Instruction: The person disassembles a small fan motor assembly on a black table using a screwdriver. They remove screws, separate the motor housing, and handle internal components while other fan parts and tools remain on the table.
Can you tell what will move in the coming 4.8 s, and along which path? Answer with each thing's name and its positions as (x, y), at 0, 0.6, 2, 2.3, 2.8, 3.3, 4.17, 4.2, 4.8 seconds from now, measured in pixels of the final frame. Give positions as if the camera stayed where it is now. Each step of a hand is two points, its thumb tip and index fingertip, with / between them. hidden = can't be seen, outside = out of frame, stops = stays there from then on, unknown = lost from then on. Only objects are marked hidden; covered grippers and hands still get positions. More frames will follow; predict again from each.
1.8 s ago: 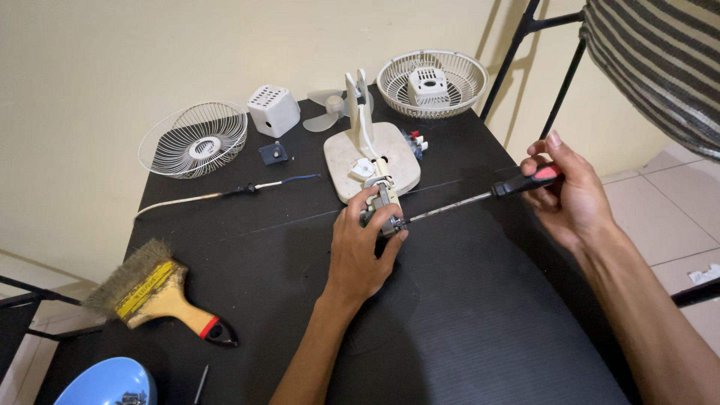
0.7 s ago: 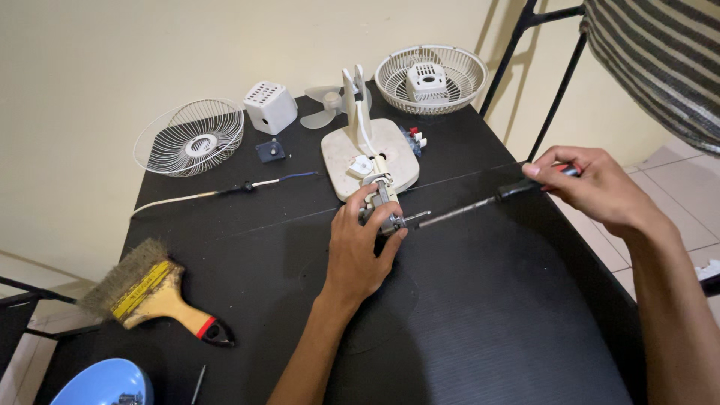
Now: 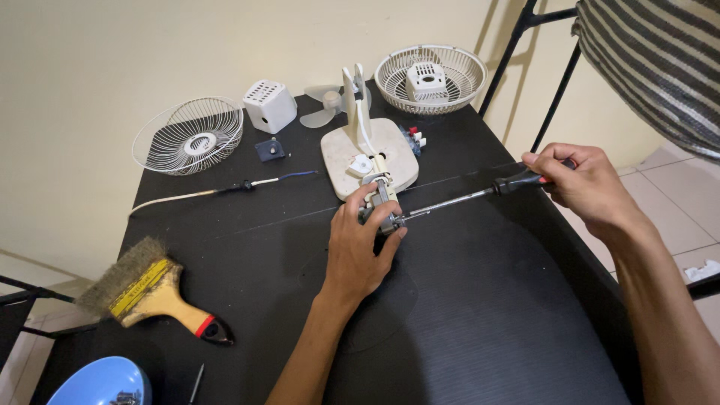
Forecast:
left hand: (405, 233)/(397, 210) (406, 232)/(398, 209) (405, 233)/(398, 212) (405, 231)/(398, 211) (405, 232)/(399, 209) (404, 233)/(398, 208) (403, 234)/(396, 208) (403, 234)/(396, 208) (407, 240)/(385, 200)
right hand: (527, 160)/(529, 181) (527, 159)/(532, 181) (528, 158)/(533, 181) (527, 159)/(530, 179) (526, 166)/(529, 176) (568, 130)/(537, 165) (570, 131)/(537, 139) (577, 123)/(536, 139) (557, 136)/(544, 144)

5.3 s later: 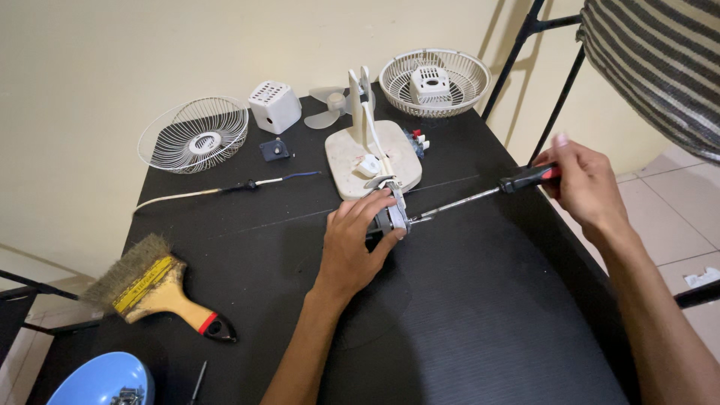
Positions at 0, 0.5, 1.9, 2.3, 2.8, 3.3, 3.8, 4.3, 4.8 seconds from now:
screwdriver with black and red handle: (504, 187) (500, 186) (491, 179) stops
left hand: (404, 234)/(392, 200) (394, 226)/(389, 198) (379, 224)/(383, 196) stops
right hand: (558, 137)/(536, 172) (541, 164)/(529, 158) (525, 152)/(529, 157) (530, 152)/(525, 152) (534, 149)/(525, 162) (553, 141)/(520, 164) (535, 156)/(520, 161) (531, 149)/(522, 176) (534, 149)/(512, 159)

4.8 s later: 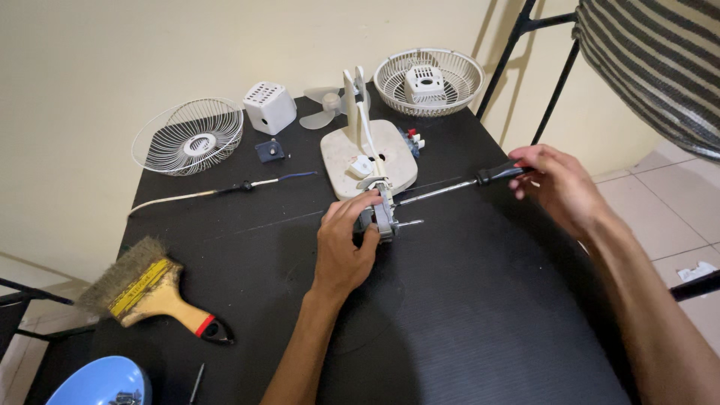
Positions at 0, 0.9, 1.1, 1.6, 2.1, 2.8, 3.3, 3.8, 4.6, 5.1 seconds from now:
screwdriver with black and red handle: (481, 178) (479, 179) (479, 177) (477, 182) (476, 182) (476, 196) (476, 193) (476, 196) (479, 197) (476, 206)
left hand: (372, 227)/(379, 198) (376, 234)/(380, 198) (376, 236)/(381, 199) (378, 241)/(380, 200) (376, 240)/(378, 202) (372, 240)/(375, 204) (370, 241)/(374, 205) (367, 236)/(372, 202) stops
right hand: (528, 147)/(507, 158) (518, 158)/(509, 160) (522, 155)/(508, 157) (520, 160)/(504, 167) (523, 151)/(508, 175) (511, 168)/(505, 196) (501, 190)/(492, 177) (502, 202)/(500, 187) (504, 183)/(497, 192) (497, 209)/(491, 197)

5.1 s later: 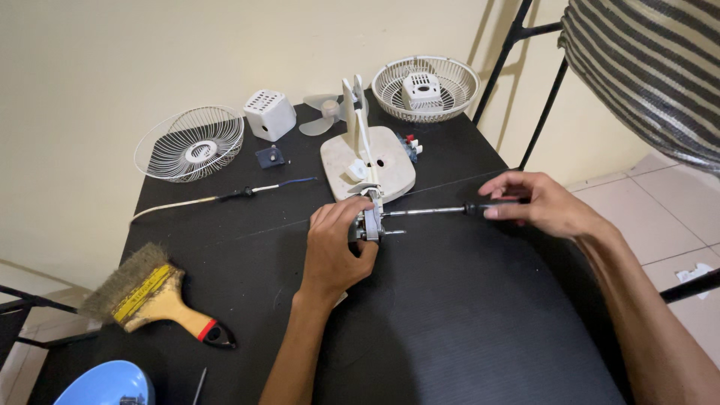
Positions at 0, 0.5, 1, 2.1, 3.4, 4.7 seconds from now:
screwdriver with black and red handle: (471, 209) (481, 206) (490, 208) (474, 216) (472, 231) (473, 232)
right hand: (492, 213)/(486, 201) (503, 203)/(495, 209) (508, 205)/(501, 210) (491, 209)/(487, 217) (484, 220)/(489, 239) (478, 246)/(472, 235)

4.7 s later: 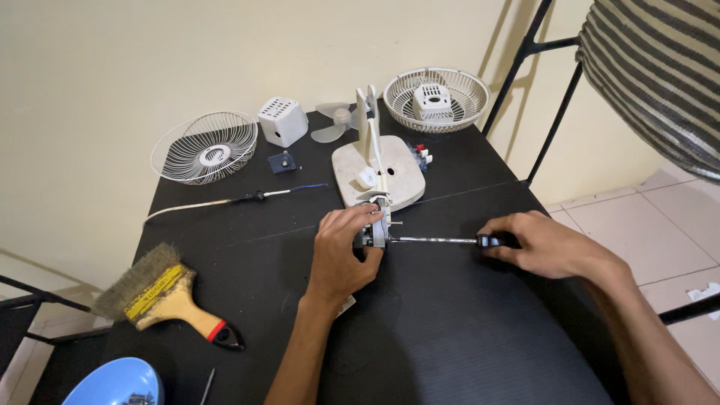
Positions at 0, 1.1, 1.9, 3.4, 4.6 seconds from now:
right hand: (488, 255)/(483, 244) (480, 256)/(474, 232) (486, 261)/(488, 241) (473, 259)/(471, 237) (477, 262)/(463, 243)

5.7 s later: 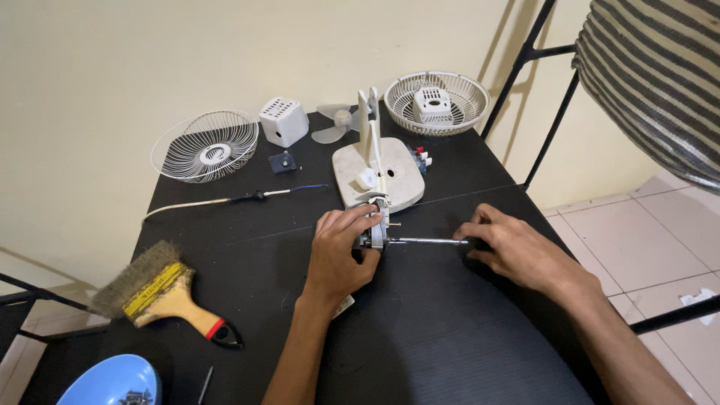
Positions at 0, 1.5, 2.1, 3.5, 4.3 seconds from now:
screwdriver with black and red handle: (474, 242) (449, 252) hidden hidden (476, 274)
small metal screw: (395, 224) (395, 224) (397, 223) (405, 232) (332, 203)
left hand: (370, 247)/(379, 218) (385, 253)/(378, 214) (399, 248)/(395, 228) (402, 237)/(395, 228) (327, 208)/(328, 207)
right hand: (471, 263)/(458, 242) (446, 258)/(458, 249) (402, 228)/(399, 218) (409, 232)/(403, 237) (394, 244)/(391, 238)

